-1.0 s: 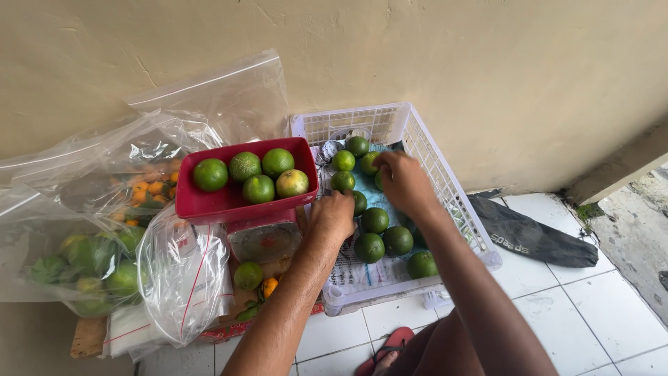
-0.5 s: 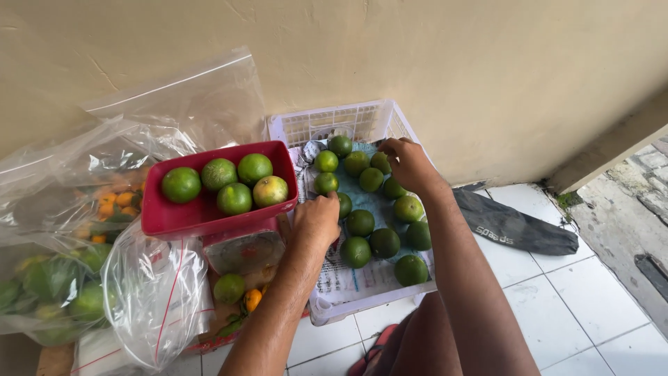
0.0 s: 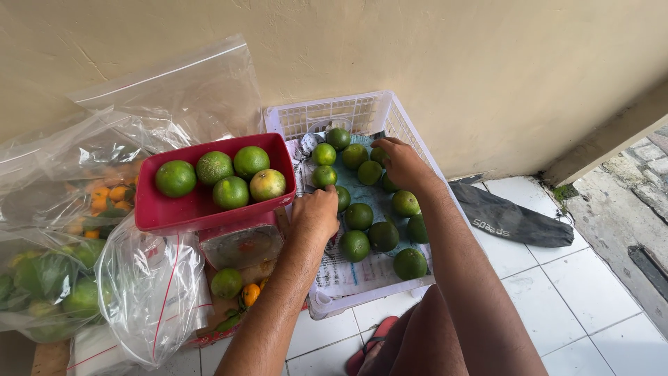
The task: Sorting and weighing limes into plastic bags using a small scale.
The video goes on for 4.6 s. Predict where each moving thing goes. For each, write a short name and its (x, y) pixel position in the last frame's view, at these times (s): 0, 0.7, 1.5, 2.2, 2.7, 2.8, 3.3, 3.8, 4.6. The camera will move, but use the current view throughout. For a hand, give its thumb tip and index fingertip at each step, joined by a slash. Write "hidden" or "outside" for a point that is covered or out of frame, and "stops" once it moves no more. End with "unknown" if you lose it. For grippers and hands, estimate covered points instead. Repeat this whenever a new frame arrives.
small bright green lime: (369, 172) (365, 187) (365, 196) stops
dark green lime: (383, 236) (383, 236) (383, 236) (389, 228) (385, 221) (386, 230) (379, 255) stops
dark green lime: (358, 216) (358, 216) (358, 216) (358, 216) (358, 216) (358, 216) (382, 220) (391, 229) (391, 229)
left hand: (335, 219)/(326, 195) (328, 211)/(327, 197) (329, 204)/(329, 193) (341, 215)/(332, 172) (334, 226)/(335, 192) (335, 224)/(335, 193) (337, 216)/(334, 196) (336, 215)/(333, 194) (339, 225)/(332, 199)
right hand: (385, 160)/(372, 143) (387, 202)/(376, 190) (365, 264)/(361, 202) (390, 208)/(375, 198) (372, 227)/(367, 213) (367, 236)/(363, 213) (363, 218)/(371, 219) (365, 198)/(364, 195) (351, 187)/(339, 152)

